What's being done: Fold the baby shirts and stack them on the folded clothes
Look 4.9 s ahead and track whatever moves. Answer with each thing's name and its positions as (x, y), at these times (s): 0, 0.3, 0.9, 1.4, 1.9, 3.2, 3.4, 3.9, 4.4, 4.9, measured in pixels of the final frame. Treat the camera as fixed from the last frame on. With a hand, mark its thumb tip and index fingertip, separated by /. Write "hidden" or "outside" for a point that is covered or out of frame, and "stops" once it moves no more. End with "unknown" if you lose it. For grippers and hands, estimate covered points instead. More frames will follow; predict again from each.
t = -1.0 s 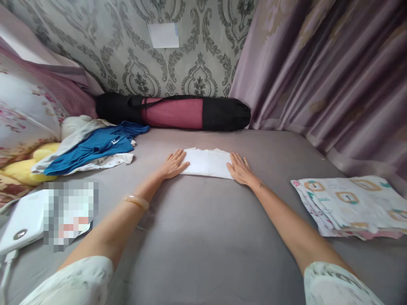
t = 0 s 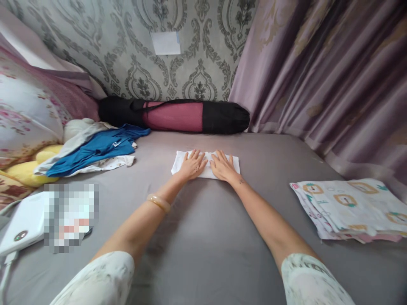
left hand: (206, 161)/(204, 154) (203, 162)/(201, 156) (198, 160)/(197, 155) (203, 162)/(200, 155) (197, 159)/(195, 153) (188, 162)/(184, 155) (189, 162)/(185, 154) (204, 163)/(204, 156) (202, 161)/(202, 156) (197, 160)/(196, 154)
right hand: (211, 162)/(210, 155) (205, 163)/(205, 155) (202, 163)/(201, 155) (206, 162)/(206, 155) (211, 161)/(212, 154) (225, 165)/(231, 157) (224, 164)/(229, 157) (210, 164)/(209, 157) (205, 161)/(204, 154) (212, 161)/(213, 154)

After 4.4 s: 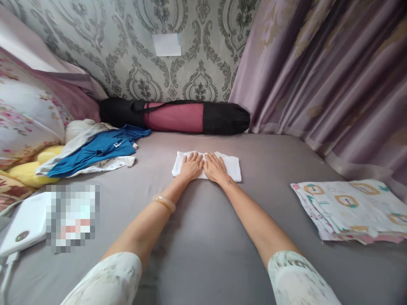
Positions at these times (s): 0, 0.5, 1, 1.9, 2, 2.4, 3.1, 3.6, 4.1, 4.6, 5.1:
white baby shirt: (207, 166) (207, 166) (207, 166) (207, 167) (207, 166) (208, 164) (205, 189) stops
left hand: (203, 163)/(202, 157) (198, 162)/(196, 155) (193, 162)/(191, 156) (187, 158)/(188, 156) (187, 158)/(188, 156) (187, 152)/(188, 148) (175, 183)/(183, 181) (181, 185)/(189, 180) (203, 177)/(202, 168) (197, 174)/(193, 167) (188, 175)/(184, 166)
right hand: (205, 163)/(205, 156) (212, 162)/(213, 156) (221, 163)/(223, 156) (226, 162)/(226, 159) (226, 162)/(226, 160) (230, 156)/(230, 153) (239, 190)/(229, 189) (232, 189)/(221, 184) (206, 178)/(204, 169) (217, 177)/(220, 168) (224, 178)/(227, 168)

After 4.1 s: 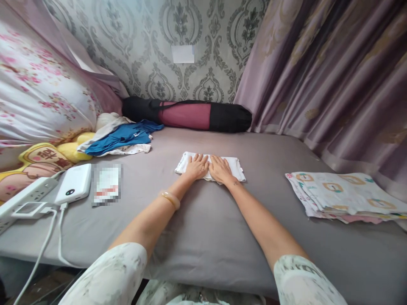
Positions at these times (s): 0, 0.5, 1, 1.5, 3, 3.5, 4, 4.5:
left hand: (208, 163)/(207, 157) (204, 161)/(199, 156) (195, 161)/(192, 154) (201, 162)/(199, 156) (191, 162)/(190, 158) (186, 162)/(186, 155) (178, 160)/(182, 155) (182, 156)/(186, 153)
right hand: (211, 164)/(210, 157) (221, 164)/(223, 158) (226, 165)/(229, 159) unknown

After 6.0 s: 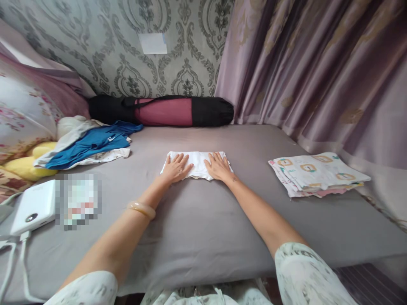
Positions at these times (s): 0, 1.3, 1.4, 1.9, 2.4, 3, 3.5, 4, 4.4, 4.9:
white baby shirt: (197, 165) (196, 165) (197, 165) (202, 163) (255, 155) (331, 165) (332, 165) (323, 167) stops
left hand: (191, 164)/(189, 156) (174, 162)/(167, 163) (175, 162)/(167, 162) (180, 154)/(175, 155) (227, 148)/(221, 152) (300, 159)/(288, 161) (301, 162)/(293, 163) (297, 167)/(285, 170) (304, 172)/(288, 172) (273, 167)/(266, 166)
right hand: (206, 160)/(210, 154) (220, 159)/(223, 162) (218, 159)/(221, 161) (226, 160)/(227, 160) (271, 145)/(270, 145) (346, 150)/(346, 152) (351, 153)/(349, 155) (342, 156)/(345, 156) (342, 163)/(343, 163) (326, 153)/(327, 153)

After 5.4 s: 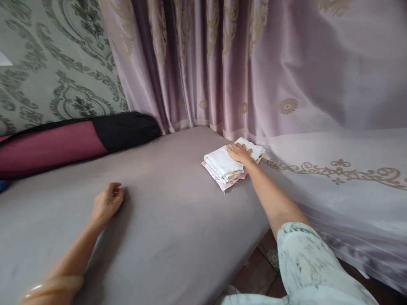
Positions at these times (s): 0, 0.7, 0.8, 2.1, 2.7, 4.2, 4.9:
blue Pepsi baby shirt: (3, 185) (3, 185) (3, 185) (3, 185) (3, 185) outside outside
left hand: (123, 189)/(122, 186) (113, 195)/(113, 192) (113, 195)/(113, 192) (96, 195)/(103, 188) outside outside outside
right hand: (228, 145)/(231, 144) (217, 153)/(220, 149) (215, 153)/(218, 148) (111, 198)/(111, 189) (100, 206)/(104, 196) (98, 207)/(101, 197) (94, 205)/(98, 193)

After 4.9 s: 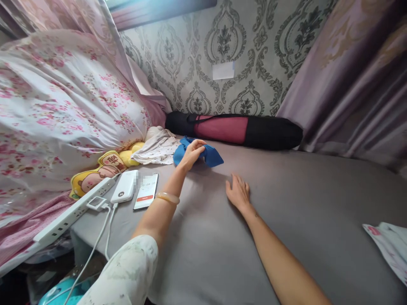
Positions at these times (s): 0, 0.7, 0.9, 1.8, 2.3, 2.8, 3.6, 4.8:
blue Pepsi baby shirt: (196, 154) (212, 164) (222, 168) (241, 197) (238, 197) (243, 193) (242, 193) (276, 216)
left hand: (205, 148)/(206, 144) (230, 177)/(239, 162) (226, 177)/(243, 161) (245, 182)/(248, 184) (245, 178)/(244, 176) (232, 185)/(229, 184) (226, 188)/(224, 188) (201, 128)/(204, 125)
right hand: (229, 182)/(232, 174) (250, 166)/(249, 164) (262, 165)/(260, 163) (273, 197)/(269, 191) (249, 185)/(245, 186) (265, 174)/(267, 178) (266, 177)/(268, 181) outside/(393, 147)

